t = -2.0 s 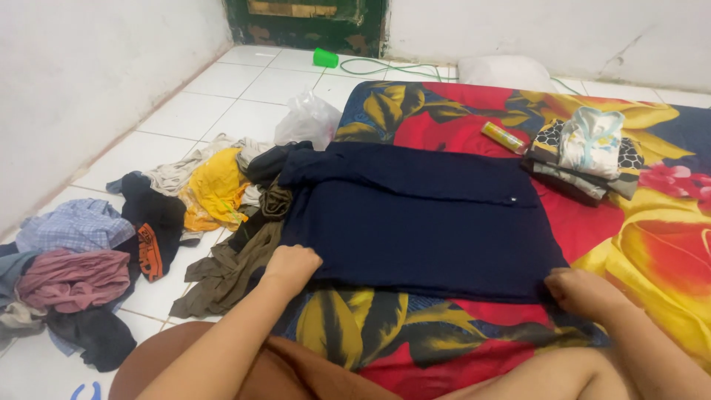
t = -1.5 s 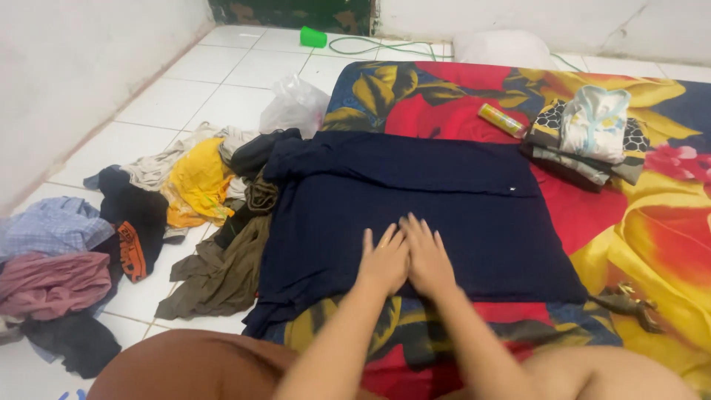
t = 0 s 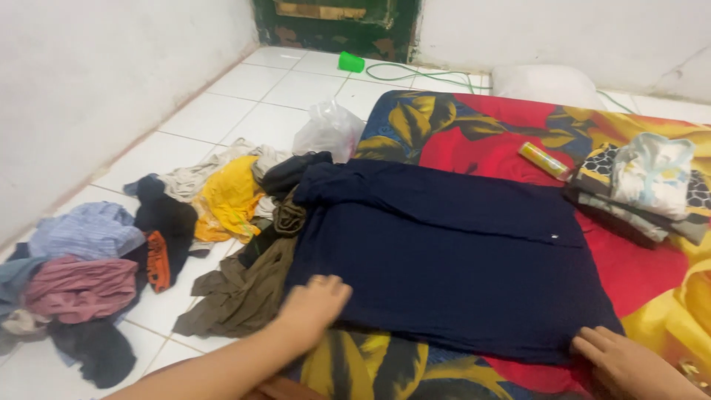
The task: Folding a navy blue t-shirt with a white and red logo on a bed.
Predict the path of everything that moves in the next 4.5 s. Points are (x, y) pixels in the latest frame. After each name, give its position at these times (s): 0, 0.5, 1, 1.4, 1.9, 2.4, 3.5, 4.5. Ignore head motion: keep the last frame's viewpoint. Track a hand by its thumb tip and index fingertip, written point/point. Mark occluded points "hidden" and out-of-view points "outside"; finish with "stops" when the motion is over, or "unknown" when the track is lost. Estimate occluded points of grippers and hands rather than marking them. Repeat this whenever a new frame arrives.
navy blue t-shirt: (447, 260) (446, 229) (444, 222) (436, 215) (436, 215) (432, 220) (438, 216) (438, 216)
left hand: (325, 313)/(338, 297) (304, 187)/(314, 183) (313, 154)/(317, 156) (439, 236)/(445, 226) (449, 251)/(452, 219) (450, 250)/(452, 218) (450, 251)/(452, 220) (454, 255)/(455, 219)
right hand: (592, 372)/(572, 342) (613, 263)/(603, 253) (592, 241)/(590, 232) (468, 235)/(462, 214) (535, 262)/(542, 231) (584, 291)/(595, 295) (607, 284)/(603, 258) (566, 255)/(582, 232)

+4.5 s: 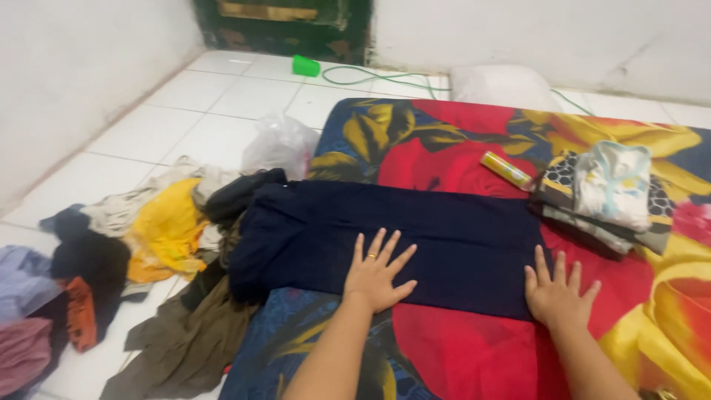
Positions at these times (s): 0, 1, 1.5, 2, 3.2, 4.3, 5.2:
navy blue t-shirt: (394, 244) (409, 242) (388, 234) (395, 232) (381, 232) (403, 235) (404, 234)
left hand: (412, 284)/(411, 245) (239, 293)/(229, 279) (223, 229)/(220, 223) (277, 181)/(269, 190) (272, 223)/(272, 218) (308, 216)/(308, 193) (296, 199)/(279, 185)
right hand: (527, 272)/(540, 247) (308, 291)/(297, 263) (308, 238)/(314, 238) (325, 176)/(332, 179) (275, 224)/(270, 210) (293, 210)/(299, 193) (329, 186)/(348, 172)

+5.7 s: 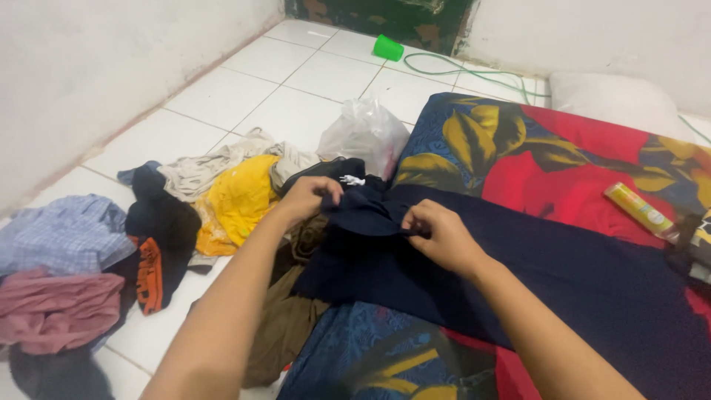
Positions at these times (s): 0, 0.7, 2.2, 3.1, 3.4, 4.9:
left hand: (334, 205)/(338, 202) (325, 220)/(330, 210) (331, 242)/(327, 258) (389, 210)/(392, 200) (410, 228)/(405, 216) (337, 195)/(330, 198)
right hand: (410, 238)/(410, 227) (413, 250)/(412, 242) (402, 278)/(404, 276) (424, 211)/(427, 207) (429, 210)/(431, 207) (379, 235)/(388, 209)

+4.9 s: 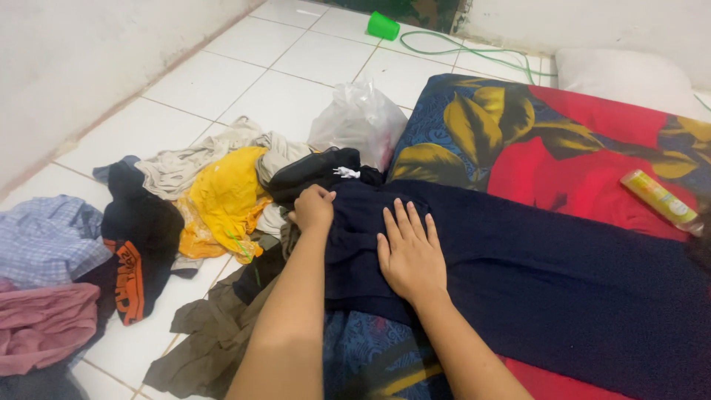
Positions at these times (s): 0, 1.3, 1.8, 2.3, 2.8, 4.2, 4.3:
left hand: (333, 193)/(326, 196) (319, 218)/(311, 225) (350, 239)/(345, 232) (336, 232)/(332, 227) (336, 223)/(332, 224) (375, 258)/(370, 232) (388, 254)/(382, 224)
right hand: (380, 238)/(389, 209) (407, 309)/(387, 278) (416, 306)/(404, 283) (429, 286)/(417, 272) (426, 284)/(420, 277) (430, 307)/(427, 304) (423, 296)/(422, 291)

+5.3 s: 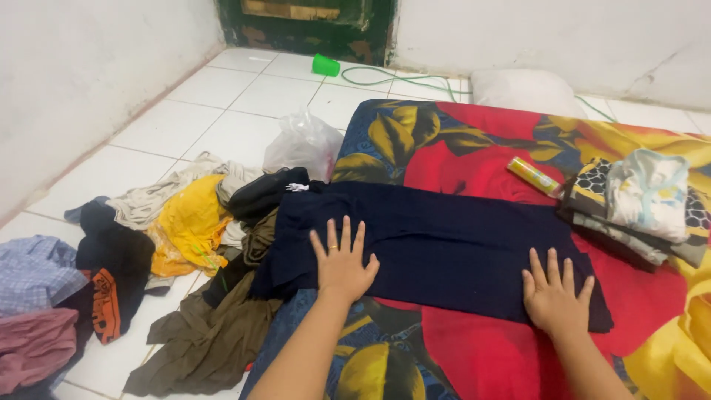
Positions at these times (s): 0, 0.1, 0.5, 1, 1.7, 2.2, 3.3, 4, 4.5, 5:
navy blue t-shirt: (428, 250) (428, 250) (428, 250) (428, 250) (434, 248) (430, 244) (431, 241) (430, 242) (480, 266) (453, 265)
left hand: (378, 257)/(367, 221) (403, 267)/(394, 227) (441, 300)/(458, 285) (451, 323)/(460, 296) (304, 270)/(274, 280) (324, 252)/(305, 238) (409, 194)/(398, 169) (363, 177)/(352, 163) (309, 209)/(302, 201) (315, 191)/(318, 187)
right hand: (523, 274)/(533, 246) (515, 270)/(526, 241) (492, 297)/(490, 263) (535, 284)/(552, 257) (564, 282)/(576, 279) (545, 231)/(575, 230) (459, 200)/(466, 175) (561, 241)/(579, 242) unknown

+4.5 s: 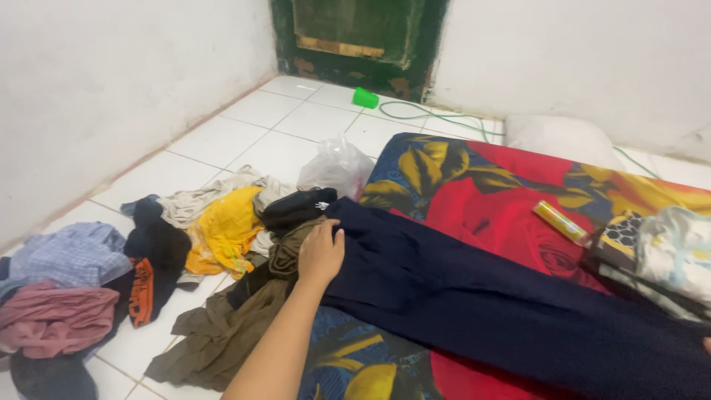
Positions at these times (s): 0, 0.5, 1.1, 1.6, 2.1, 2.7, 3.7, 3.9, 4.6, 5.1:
navy blue t-shirt: (505, 311) (477, 306) (443, 300) (441, 301) (457, 302) (445, 279) stops
left hand: (340, 231)/(334, 223) (348, 214)/(351, 211) (434, 261)/(440, 253) (425, 247)/(419, 221) (424, 230)/(397, 218) (448, 252)/(444, 227) (371, 230)/(354, 212) (441, 272)/(441, 244) (433, 277)/(416, 246) (401, 277)/(381, 286)

